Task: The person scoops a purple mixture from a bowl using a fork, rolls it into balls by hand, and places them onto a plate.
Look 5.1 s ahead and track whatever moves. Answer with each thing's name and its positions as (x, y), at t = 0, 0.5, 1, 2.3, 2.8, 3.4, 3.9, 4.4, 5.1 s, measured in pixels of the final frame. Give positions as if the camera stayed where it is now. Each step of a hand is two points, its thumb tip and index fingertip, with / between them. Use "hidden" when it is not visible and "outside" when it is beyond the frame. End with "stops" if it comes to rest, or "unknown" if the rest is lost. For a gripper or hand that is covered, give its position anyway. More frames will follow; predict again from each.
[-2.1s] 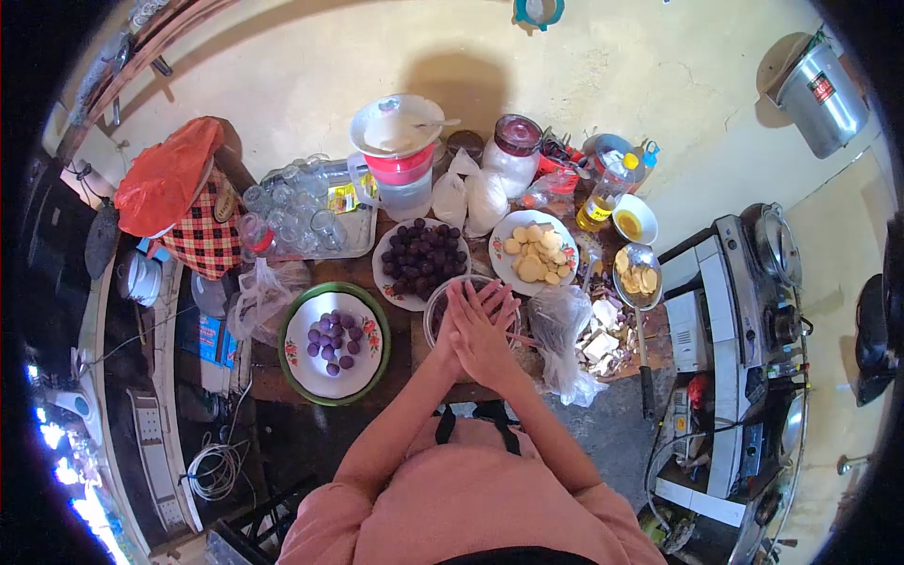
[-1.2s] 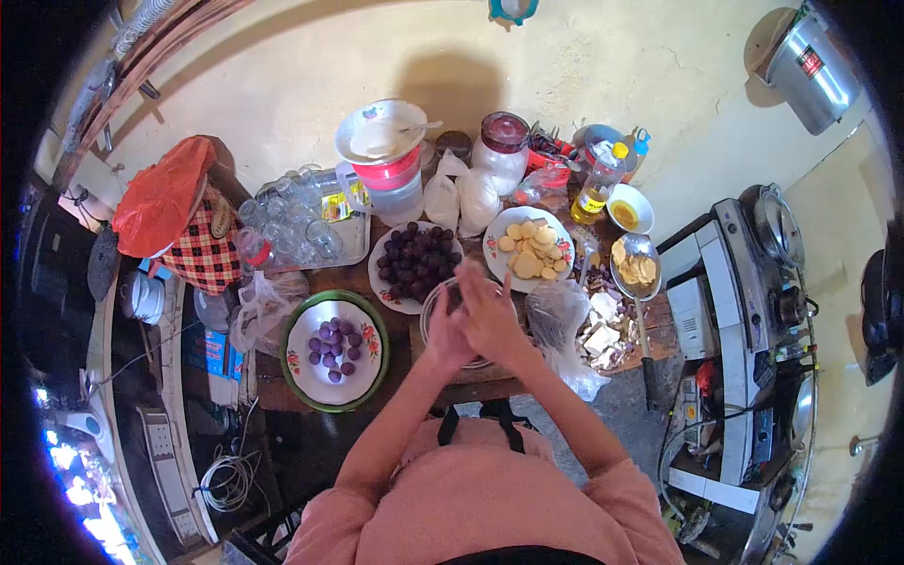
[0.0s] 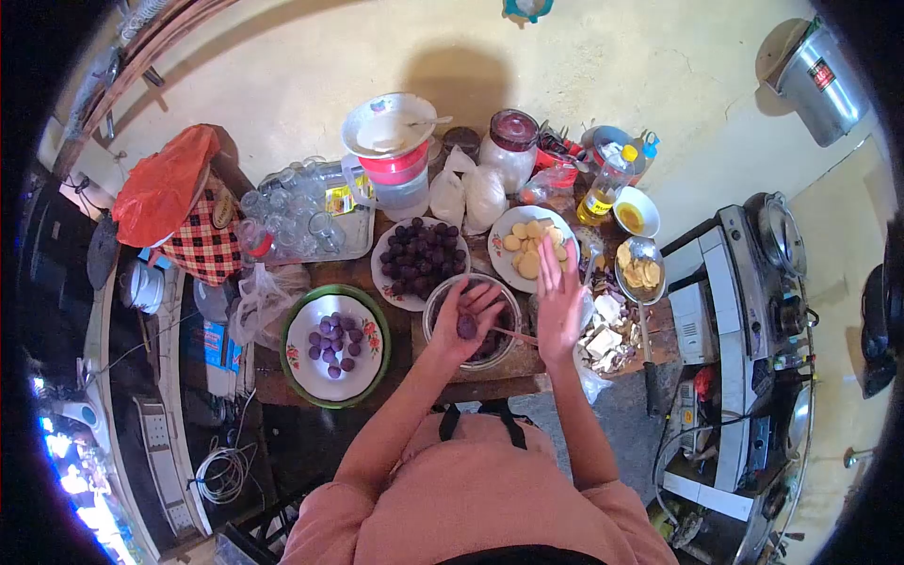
purple dough ball: (466, 326) (472, 329) (489, 322) (472, 322) hidden hidden hidden hidden hidden
left hand: (459, 279)/(478, 295) (463, 276)/(496, 280) (476, 287)/(481, 266) (449, 275)/(481, 276) (482, 302)/(451, 250) (466, 289)/(487, 302) (505, 297)/(483, 266) (446, 284)/(460, 278) (495, 286)/(489, 270)
right hand: (588, 286)/(571, 238) (581, 303)/(567, 270) (512, 294)/(497, 281) (540, 299)/(534, 279) (501, 284)/(497, 307) (484, 325)/(480, 283) (496, 287)/(471, 277) (513, 279)/(487, 301) (511, 290)/(484, 286)

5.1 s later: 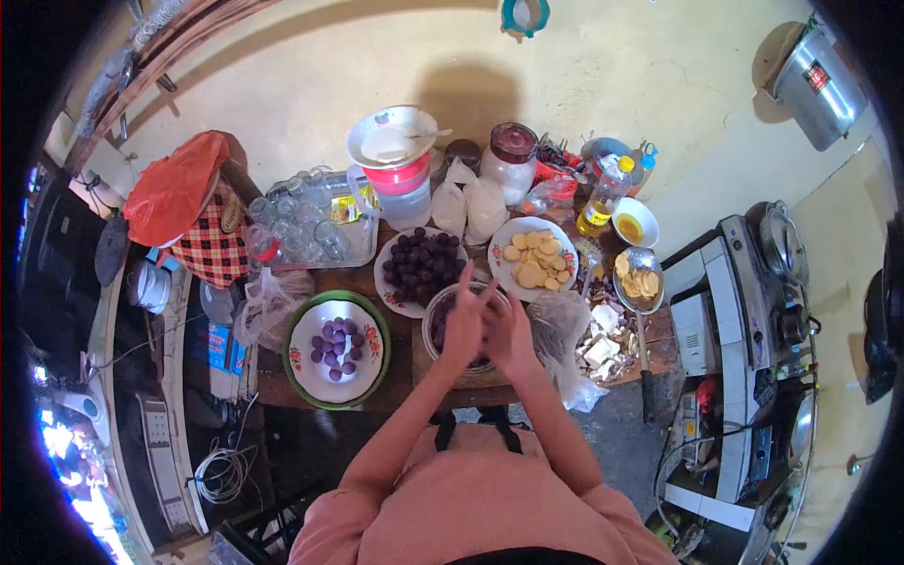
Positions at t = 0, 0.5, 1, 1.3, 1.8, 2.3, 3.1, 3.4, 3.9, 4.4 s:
left hand: (491, 292)/(485, 277) (475, 303)/(446, 272) (446, 293)/(473, 290) (462, 286)/(477, 308) (482, 306)/(457, 268) (447, 287)/(485, 282) (440, 293)/(472, 273) (455, 298)/(488, 277) (449, 288)/(499, 284) unknown
right hand: (507, 296)/(482, 294) (499, 291)/(501, 318) (453, 347)/(452, 298) (517, 291)/(499, 279) (468, 302)/(449, 297) (469, 318)/(465, 289) (438, 312)/(451, 260) (436, 322)/(446, 267) (568, 266)/(524, 218) (435, 328)/(428, 279)

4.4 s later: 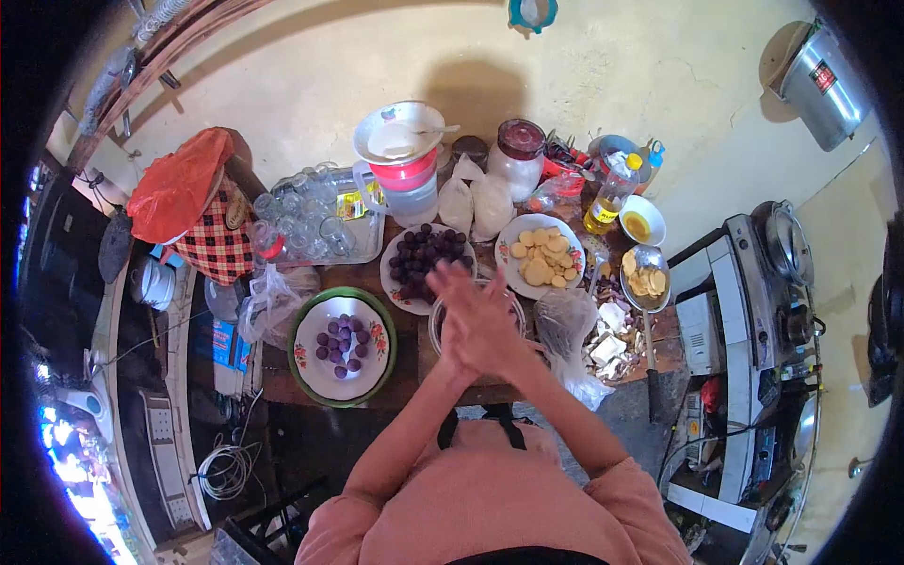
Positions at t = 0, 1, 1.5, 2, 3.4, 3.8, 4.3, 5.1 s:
right hand: (442, 326)/(435, 277) (435, 333)/(426, 281) (444, 325)/(437, 274) (473, 290)/(479, 228) (485, 330)/(477, 309) (483, 341)/(478, 323) (493, 341)/(490, 318) (488, 353)/(487, 329)

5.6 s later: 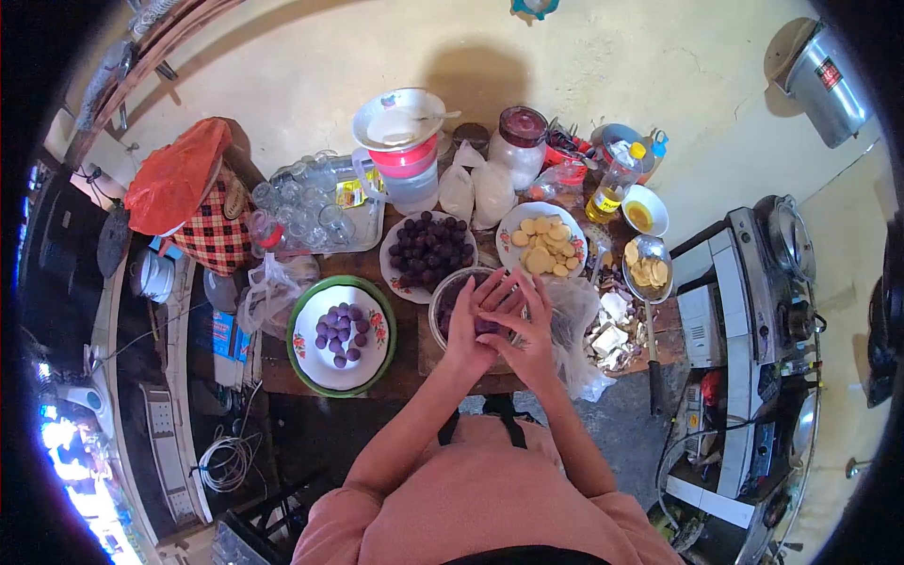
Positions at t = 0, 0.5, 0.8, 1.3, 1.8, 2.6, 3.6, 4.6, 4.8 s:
purple dough ball: (486, 326) (487, 326) (485, 322) (490, 325) (484, 319) hidden (482, 297) (489, 320) (489, 321)
left hand: (467, 279)/(502, 273) (464, 279)/(503, 277) (460, 279)/(500, 275) (467, 280)/(507, 276) (461, 277)/(501, 273) (459, 281)/(501, 259) (463, 254)/(504, 246) (479, 275)/(527, 279) (480, 285)/(531, 294)
right hand: (485, 336)/(487, 317) (495, 330)/(492, 317) (495, 325)/(496, 307) (492, 325)/(492, 313) (495, 319)/(492, 306) (452, 323)/(452, 270) (546, 238)/(503, 209) (493, 330)/(484, 310) (502, 334)/(487, 321)

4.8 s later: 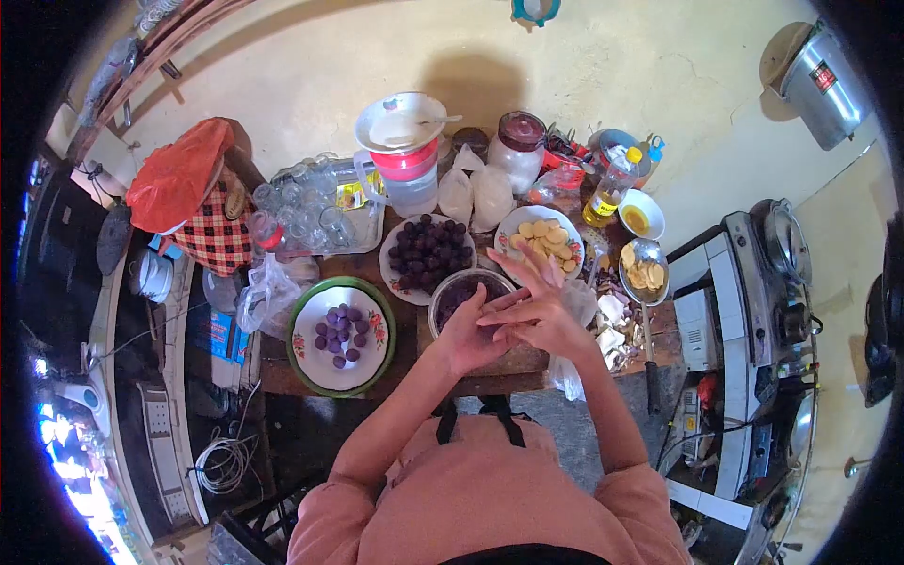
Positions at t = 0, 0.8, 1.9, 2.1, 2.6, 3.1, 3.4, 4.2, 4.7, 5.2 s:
purple dough ball: (488, 320) (488, 322) (490, 319) (493, 313) (431, 332) (386, 345) (365, 351) stops
metal fork with pink handle: (511, 326) (511, 326) (511, 326) (511, 326) (511, 326) (511, 326) (500, 320) (490, 320) (483, 320) (489, 323)
left hand: (480, 285)/(529, 294) (479, 279)/(523, 285) (475, 263)/(526, 264) (476, 259)/(525, 255) (447, 294)/(473, 284) (361, 336)/(353, 338) (342, 335)/(341, 333) (440, 334)/(433, 326) (443, 339)/(442, 345) (441, 337)/(440, 336)
right hand: (502, 332)/(487, 320) (511, 288)/(504, 250) (549, 253)/(518, 216) (530, 266)/(518, 212) (421, 320)/(414, 268) (546, 326)/(550, 305) (531, 331)/(536, 326) (470, 345)/(471, 337) (500, 325)/(499, 324) (486, 357)/(482, 347)

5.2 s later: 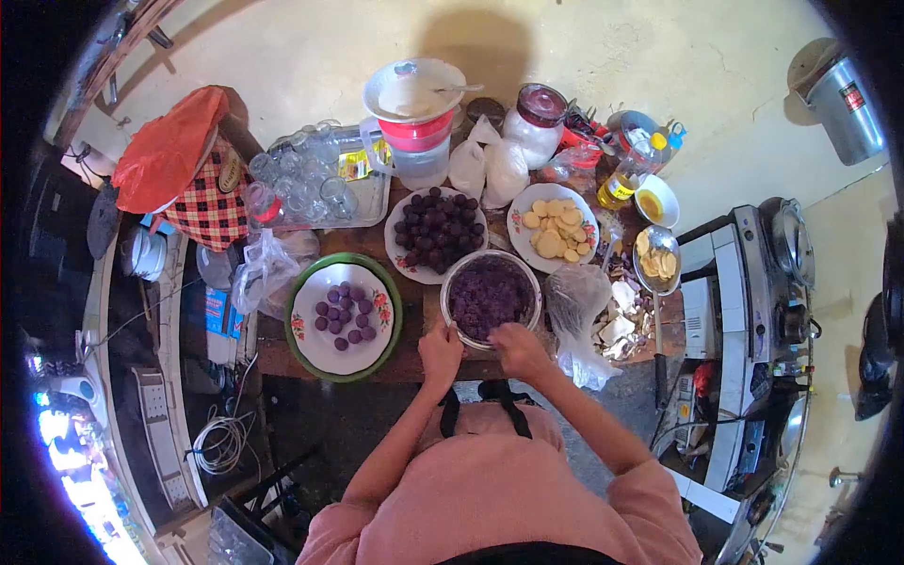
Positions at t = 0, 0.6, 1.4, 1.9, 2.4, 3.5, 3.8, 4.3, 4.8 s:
metal fork with pink handle: (511, 316) (516, 319) (506, 339) (553, 323) (533, 307) (517, 318) (506, 330) (539, 333) (546, 311)
lump of purple mixture: hidden (486, 317) (492, 295) (479, 297) hidden (485, 295) (483, 301) (483, 298) (473, 294)
left hand: (452, 321)/(450, 320) (442, 315)/(435, 307) (472, 260)/(484, 268) (469, 266)/(485, 270) (466, 282)/(471, 311) (463, 271)/(494, 265) (476, 280)/(494, 265) (472, 268)/(485, 267) (466, 268)/(468, 285)
right hand: (498, 344)/(494, 333) (555, 312)/(536, 320) (507, 376)/(505, 355) (581, 342)/(562, 334) (538, 295)/(531, 308) (525, 346)/(526, 327) (516, 371)/(514, 351) (554, 381)/(555, 363) (573, 325)/(562, 316)

